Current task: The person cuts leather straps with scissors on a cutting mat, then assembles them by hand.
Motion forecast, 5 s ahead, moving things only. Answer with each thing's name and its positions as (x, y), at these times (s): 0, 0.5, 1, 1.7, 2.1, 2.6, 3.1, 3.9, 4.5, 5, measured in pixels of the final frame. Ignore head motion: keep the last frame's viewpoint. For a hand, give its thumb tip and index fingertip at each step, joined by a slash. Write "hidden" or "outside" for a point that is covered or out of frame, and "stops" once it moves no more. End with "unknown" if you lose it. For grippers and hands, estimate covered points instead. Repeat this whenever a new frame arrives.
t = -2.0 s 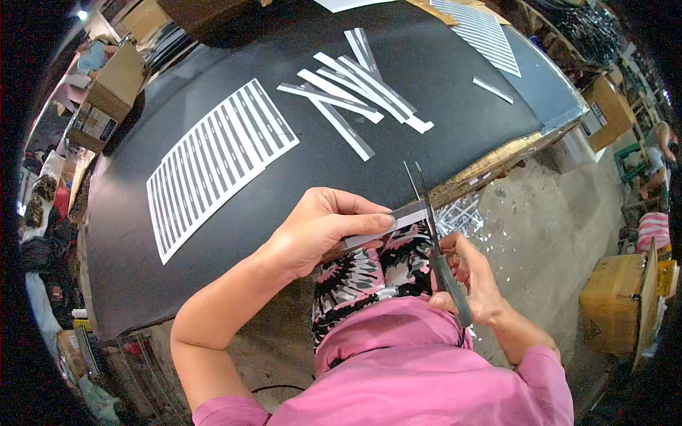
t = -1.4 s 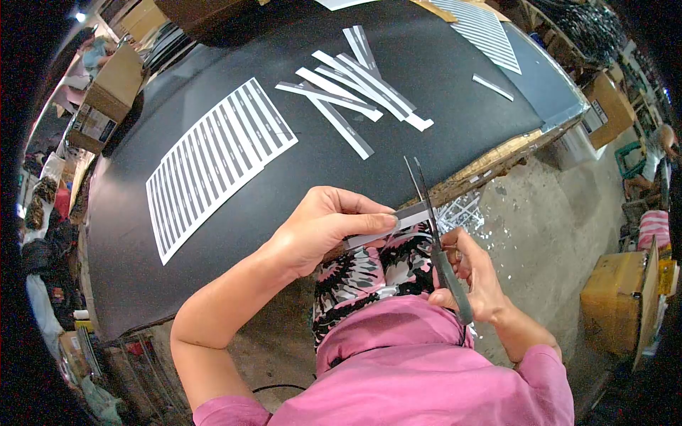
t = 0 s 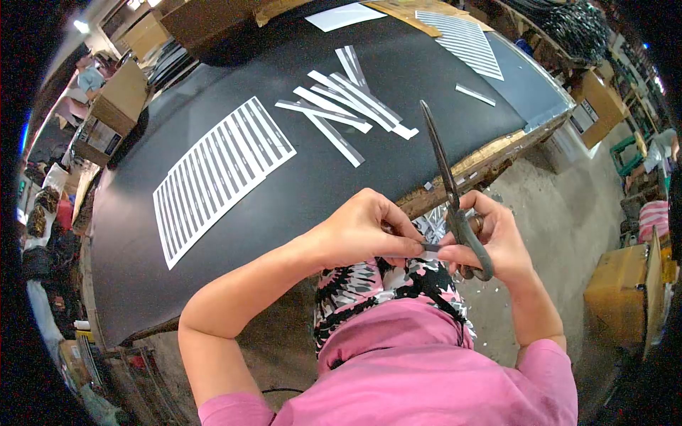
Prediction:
black-handled scissors: (455, 211) (468, 179) (442, 200) (413, 246) (411, 245) (417, 249) (386, 198) (330, 186) stops
short grey-and-white strip bundle: (424, 249) (405, 193) (372, 204) (345, 240) (345, 239) (349, 242) (287, 204) (358, 105) (473, 86) (437, 103)
left hand: (416, 248)/(415, 246) (396, 197)/(401, 183) (378, 183)/(389, 186) (372, 229)/(374, 235) (372, 229)/(378, 233) (380, 232)/(382, 240) (305, 177)/(319, 183) (358, 94)/(352, 99) (383, 84)/(382, 76) (311, 121)/(315, 104)
right hand: (440, 254)/(450, 211) (432, 215)/(454, 181) (411, 234)/(433, 200) (409, 294)/(423, 253) (407, 291)/(420, 252) (410, 293)/(426, 260) (391, 228)/(411, 194) (355, 113)/(361, 112) (472, 86)/(474, 83) (440, 107)/(442, 105)

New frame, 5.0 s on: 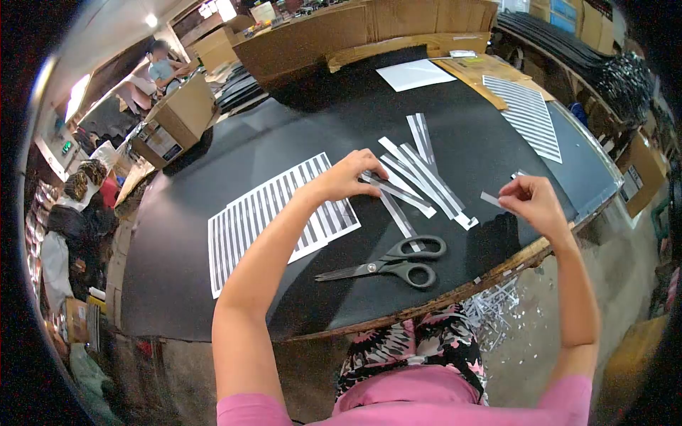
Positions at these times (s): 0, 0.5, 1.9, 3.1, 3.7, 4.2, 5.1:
short grey-and-white strip bundle: (501, 202) (488, 249) (514, 257) (500, 229) stops
long grey-and-white strip bundle: (394, 191) (397, 201) (415, 196) (413, 206) (359, 238) (378, 237) (373, 239)
long grey-and-white strip: (439, 187) (439, 187) (439, 187) (439, 187) (439, 187) (465, 238) (478, 195)
left hand: (379, 194)/(385, 177) (378, 203)/(377, 187) (375, 196)/(376, 190) (383, 204)/(387, 196) (347, 238)/(348, 226) (348, 242)/(352, 233) (346, 245)/(350, 236)
right hand: (502, 200)/(504, 197) (490, 245)/(490, 235) (518, 260)/(521, 251) (488, 195)/(490, 168) (427, 223)/(416, 215) (494, 279)/(508, 266) (498, 226)/(499, 218)

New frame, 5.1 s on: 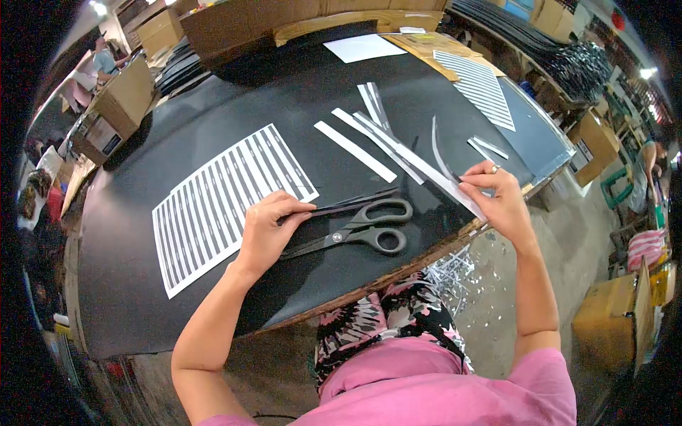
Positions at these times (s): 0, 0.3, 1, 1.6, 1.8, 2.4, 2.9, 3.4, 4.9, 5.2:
long grey-and-white strip bundle: (339, 206) (337, 211) (333, 207) (336, 208) (338, 210) (325, 213) (324, 209) (319, 201) (314, 189) (228, 143)
long grey-and-white strip: (440, 158) (380, 131) (341, 197) (336, 208) (338, 210) (327, 213) hidden hidden hidden hidden
long grey-and-white strip: (439, 179) (439, 179) (439, 179) (442, 180) (447, 148) (333, 184) (324, 187) (324, 193) (316, 188) hidden
long white-backed strip: (357, 150) (357, 150) (357, 150) (357, 150) (357, 150) (357, 150) (357, 150) (357, 150) (356, 145) (351, 116)
left hand: (306, 217)/(309, 206) (309, 220)/(309, 210) (306, 218)/(311, 197) (304, 218)/(312, 206) (304, 219)/(311, 210) (306, 223)/(308, 216) (295, 217)/(300, 207) (299, 210)/(301, 200) (292, 194)/(298, 184) (225, 157)/(228, 146)
right hand: (464, 186)/(464, 178) (418, 166)/(412, 157) (463, 196)/(465, 174) (473, 214)/(483, 212) (476, 202)/(482, 202) (391, 190)/(385, 184) (367, 196)/(355, 187) (371, 201)/(356, 190) (381, 164)/(389, 160) (379, 143)/(386, 139)

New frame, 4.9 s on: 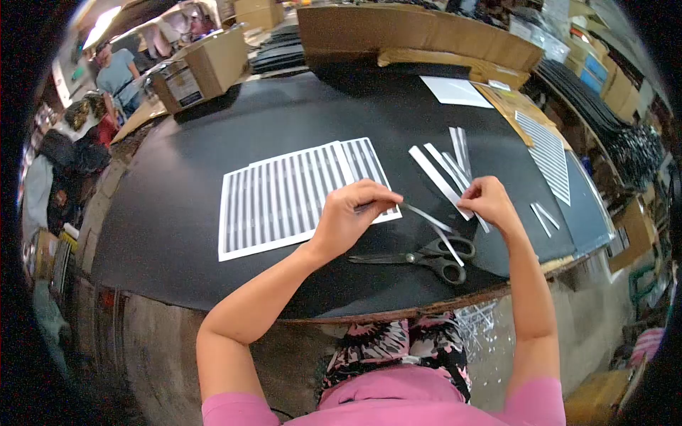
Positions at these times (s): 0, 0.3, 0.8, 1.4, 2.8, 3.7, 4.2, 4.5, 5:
long grey-and-white strip bundle: (410, 209) (347, 143) (329, 125) (364, 136) (401, 225) (388, 230) (393, 229) (395, 228) (408, 226)
long white-backed strip: (440, 182) (449, 156) (431, 174) (426, 202) (407, 223) (387, 230) hidden hidden hidden
left hand: (389, 207)/(398, 200) (341, 154)/(346, 145) (331, 143)/(338, 135) (352, 140)/(354, 137) (396, 229)/(404, 214) stops
right hand: (458, 205)/(466, 203) (468, 186)/(474, 185) (476, 204)/(480, 200) (481, 219)/(485, 217) (454, 197)/(453, 182) (445, 188)/(431, 181) (427, 221)/(419, 213) (430, 227)/(422, 219) (448, 223)/(439, 219)

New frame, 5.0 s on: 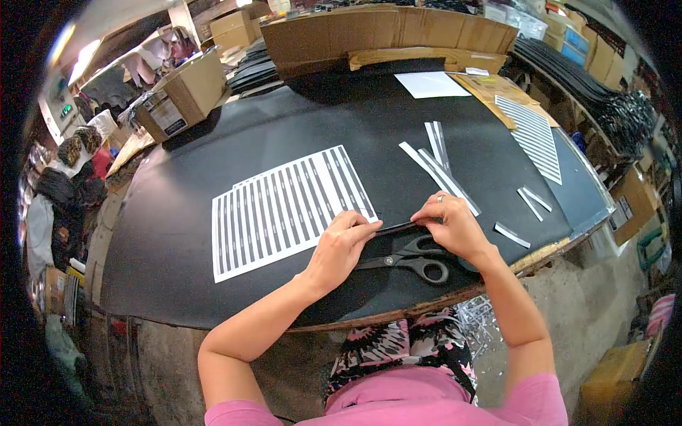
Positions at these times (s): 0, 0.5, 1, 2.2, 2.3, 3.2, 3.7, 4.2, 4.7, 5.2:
long grey-and-white strip bundle: (384, 230) (394, 228) (390, 228) (386, 227) (386, 228) (386, 227) (387, 227) (385, 230) (384, 231) (399, 229)
left hand: (371, 236)/(378, 223) (379, 234)/(387, 224) (377, 233)/(386, 222) (372, 236)/(388, 221) (372, 236)/(389, 222) (378, 237)/(392, 221) (385, 232)/(395, 222) (385, 231)/(393, 223) (402, 238)/(410, 221) (414, 232)/(416, 228)
right hand: (425, 221)/(416, 219) (429, 222)/(423, 214) (519, 245)/(525, 233) (421, 224)/(423, 220) (421, 224)/(423, 220) (422, 225)/(425, 220) (424, 226)/(426, 221) (422, 223)/(416, 203) (429, 228)/(422, 186) (443, 234)/(445, 195)

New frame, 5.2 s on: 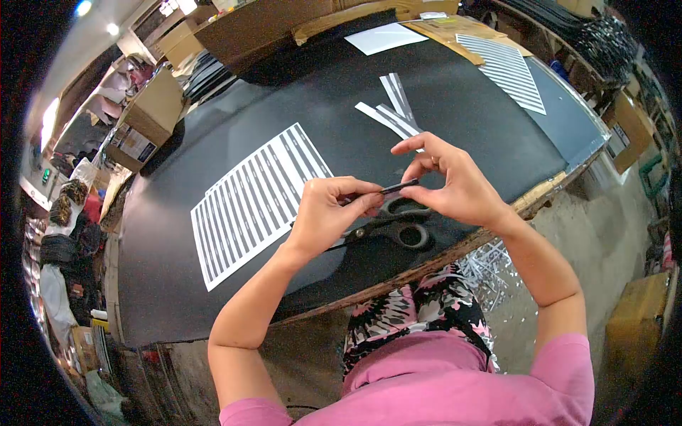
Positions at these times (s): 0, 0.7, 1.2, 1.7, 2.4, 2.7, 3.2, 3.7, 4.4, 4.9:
black-handled scissors: (376, 229) (377, 227) (476, 270) (464, 292) (453, 284) (455, 288) (478, 315) (531, 251) (482, 180) (454, 161)
long grey-and-white strip bundle: (357, 198) (318, 200) (359, 245) (381, 266) (379, 276) (381, 280) (417, 303) (464, 293) (440, 266) (414, 254)
left hand: (376, 197)/(379, 193) (334, 182)/(336, 181) (379, 223)/(383, 223) (405, 250)/(407, 248) (409, 262)/(412, 261) (411, 266)/(413, 264) (444, 293)/(444, 290) (487, 281)/(486, 280) (435, 288)/(452, 263) (407, 278)/(424, 250)
right hand: (407, 195)/(399, 150) (414, 239)/(402, 217) (491, 304)/(490, 265) (447, 336)/(458, 300) (431, 327)/(450, 293) (433, 331)/(450, 297) (456, 348)/(470, 328) (504, 283)/(520, 251) (475, 234)/(476, 194) (446, 216)/(447, 178)

